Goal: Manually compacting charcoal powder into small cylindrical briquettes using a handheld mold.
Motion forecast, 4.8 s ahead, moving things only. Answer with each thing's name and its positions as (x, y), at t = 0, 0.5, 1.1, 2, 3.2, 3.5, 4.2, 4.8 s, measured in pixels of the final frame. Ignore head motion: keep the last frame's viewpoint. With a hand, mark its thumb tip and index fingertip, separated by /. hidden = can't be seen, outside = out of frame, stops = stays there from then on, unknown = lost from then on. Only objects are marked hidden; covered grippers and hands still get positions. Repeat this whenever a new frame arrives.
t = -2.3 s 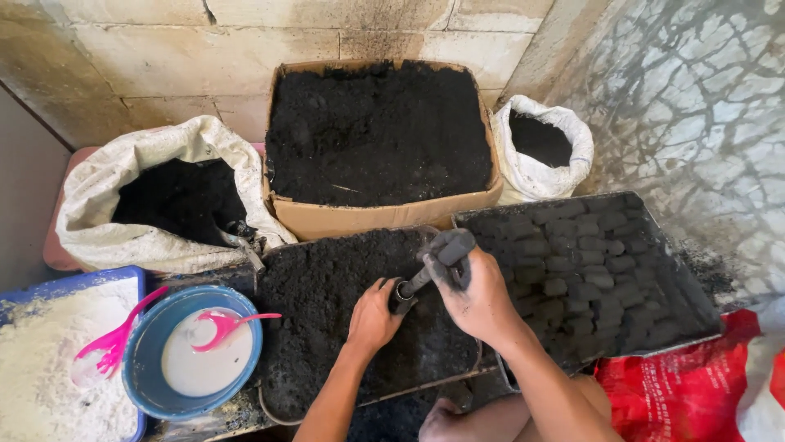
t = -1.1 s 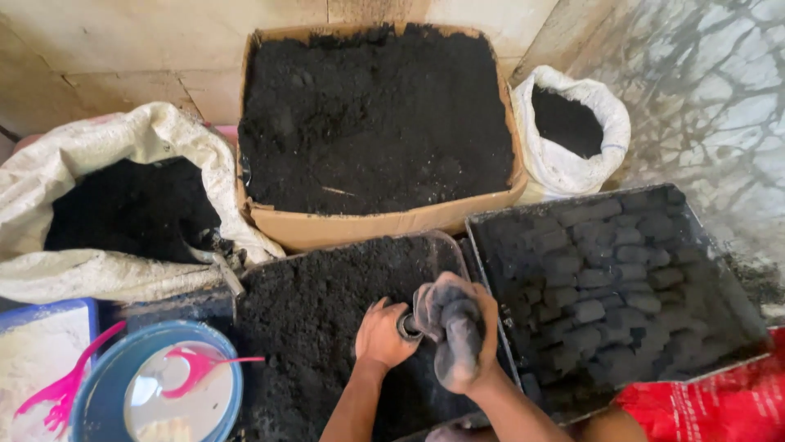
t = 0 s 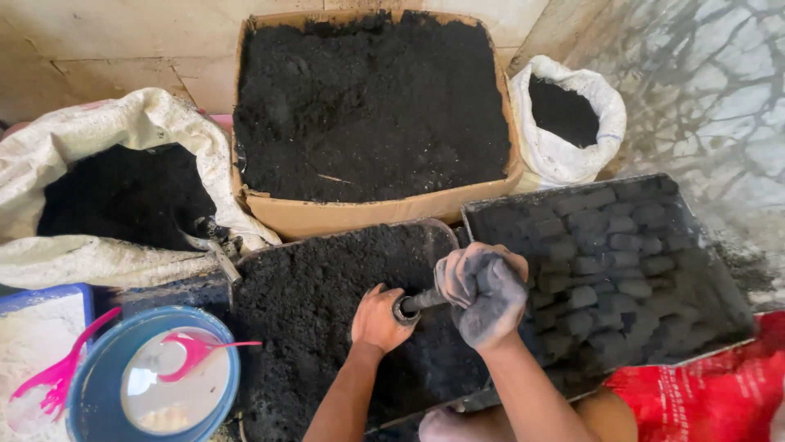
metal tube mold: (405, 311) (408, 311) (403, 304) (403, 311) (405, 320) (410, 327) (410, 323) (401, 312)
dark plunger rod: (432, 297) (428, 331) (446, 326) (475, 334) (458, 317) (457, 358) (465, 352) (463, 331)
left hand: (414, 313)/(403, 311) (415, 318)/(414, 321) (414, 318)/(414, 303) (395, 330)/(397, 293) (408, 332)/(399, 294) (416, 342)/(411, 309) (421, 330)/(410, 313) (390, 331)/(398, 298)
right hand: (493, 258)/(463, 293) (506, 283)/(484, 317) (508, 270)/(491, 301) (513, 282)/(497, 302) (472, 289)/(448, 301) (498, 279)/(464, 321) (474, 295)/(466, 322) (491, 302)/(494, 338)

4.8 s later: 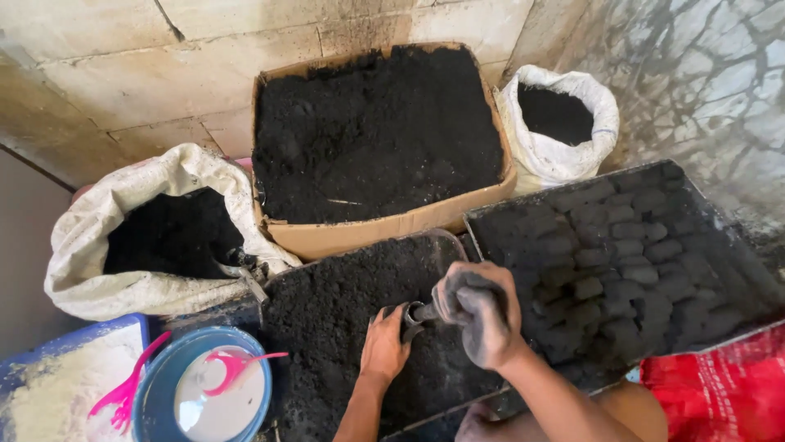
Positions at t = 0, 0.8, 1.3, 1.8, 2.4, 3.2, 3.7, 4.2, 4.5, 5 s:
dark plunger rod: (433, 311) (428, 274) (440, 292) (464, 288) (445, 287) (432, 285) (419, 274) (406, 263) (409, 249) (412, 268)
left hand: (403, 338)/(409, 306) (406, 338)/(408, 303) (407, 338)/(409, 304) (407, 340)/(405, 305) (406, 339)/(406, 306) (411, 335)/(406, 326) (411, 338)/(405, 306) stops
right hand: (452, 284)/(461, 315) (431, 239)/(426, 246) (464, 251)/(453, 262) (487, 237)/(477, 247) (460, 239)/(458, 253) (426, 264)/(411, 287) (427, 299)/(420, 335) (427, 250)/(432, 292) (454, 226)/(457, 264) (441, 244)/(427, 267)

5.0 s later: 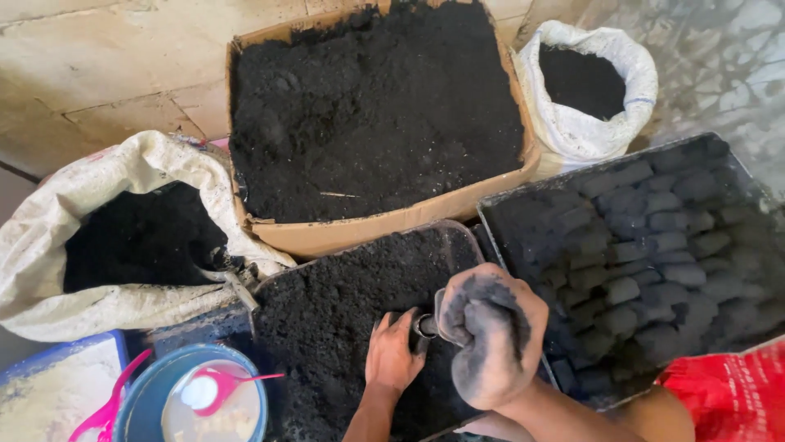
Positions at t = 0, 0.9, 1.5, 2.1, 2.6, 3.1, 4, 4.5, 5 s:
dark plunger rod: (435, 324) (460, 326) (467, 331) (462, 337) hidden hidden hidden (438, 342) (451, 336)
left hand: (418, 344)/(415, 309) (423, 338)/(414, 308) (421, 340)/(413, 309) (420, 344)/(411, 308) (414, 348)/(413, 327) (412, 350)/(413, 311) stops
right hand: (476, 292)/(455, 321) (508, 267)/(487, 302) (488, 280)/(474, 319) (461, 342)/(474, 365) (447, 342)/(460, 362) (455, 353)/(455, 370) (452, 336)/(489, 365) (460, 326)/(466, 367) (459, 291)/(456, 334)

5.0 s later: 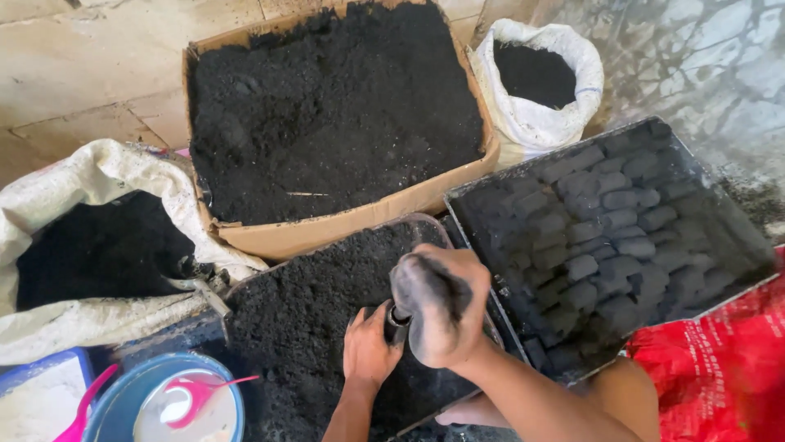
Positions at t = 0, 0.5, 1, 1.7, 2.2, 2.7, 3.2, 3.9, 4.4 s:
metal tube mold: (395, 320) (395, 315) (396, 318) (395, 315) (400, 307) (401, 308) (416, 313) (442, 321) (380, 366)
dark plunger rod: (404, 308) (421, 319) (409, 313) (412, 307) (435, 321) (450, 343) (518, 352) (602, 363) (558, 382)
left hand: (397, 333)/(391, 302) (396, 329)/(389, 299) (397, 329)/(391, 301) (423, 304)/(412, 324) (413, 301)/(408, 318) (414, 299)/(414, 312) (410, 301)/(407, 308) (451, 324)/(442, 299) (427, 352)/(432, 335)
right hand: (406, 263)/(411, 307) (474, 288)/(482, 329) (444, 246)/(454, 290) (408, 257)/(422, 300) (421, 252)/(439, 296) (407, 297)/(448, 334) (421, 252)/(421, 301) outside (642, 429)/(640, 415)

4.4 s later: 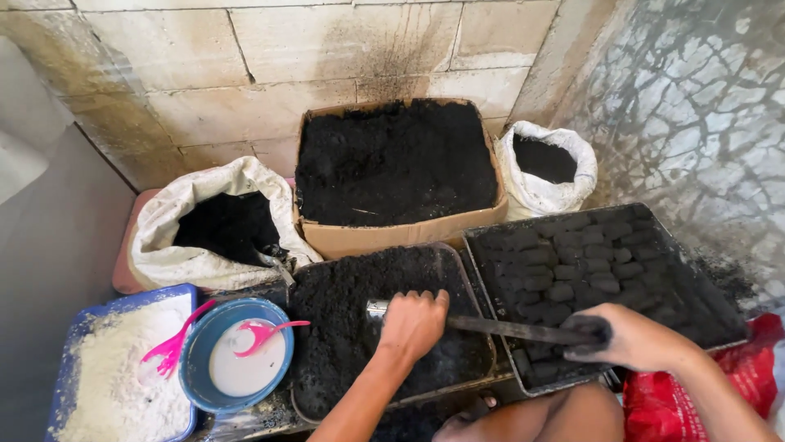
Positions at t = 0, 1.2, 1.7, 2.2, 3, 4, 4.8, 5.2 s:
metal tube mold: (399, 312) (399, 303) (409, 305) (452, 302) (483, 314) (381, 345) stops
dark plunger rod: (515, 330) (510, 312) (515, 320) (539, 329) (546, 341) (436, 347) stops
cylindrical charcoal briquette: hidden hidden hidden (413, 295) (405, 294) (406, 291) (412, 295) (432, 296)
left hand: (431, 307)/(436, 298) (428, 296)/(452, 279) (441, 298)/(457, 291) (482, 305)/(508, 286) (514, 321)/(523, 311) (373, 353)/(363, 337) stops
right hand: (565, 360)/(567, 356) (562, 325)/(556, 299) (562, 332)/(558, 321) (577, 347)/(576, 329) (566, 353)/(571, 349) (401, 299)/(415, 298) (416, 295)/(418, 288) (426, 302)/(440, 286)

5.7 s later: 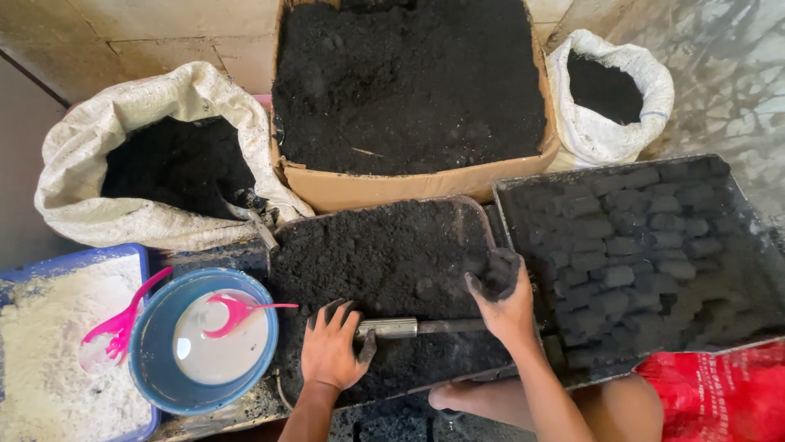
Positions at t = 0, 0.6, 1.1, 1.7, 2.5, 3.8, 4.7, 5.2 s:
cylindrical charcoal briquette: (495, 275) (471, 265) (455, 283) (555, 285) (605, 255) (606, 258) (609, 259) (599, 253)
right hand: (469, 280)/(493, 253) (477, 297)/(452, 260) (439, 292)/(473, 267) (530, 298)/(576, 267) (577, 257)/(627, 240) (591, 259)/(599, 242) (597, 257)/(612, 245) (465, 343)/(469, 308)

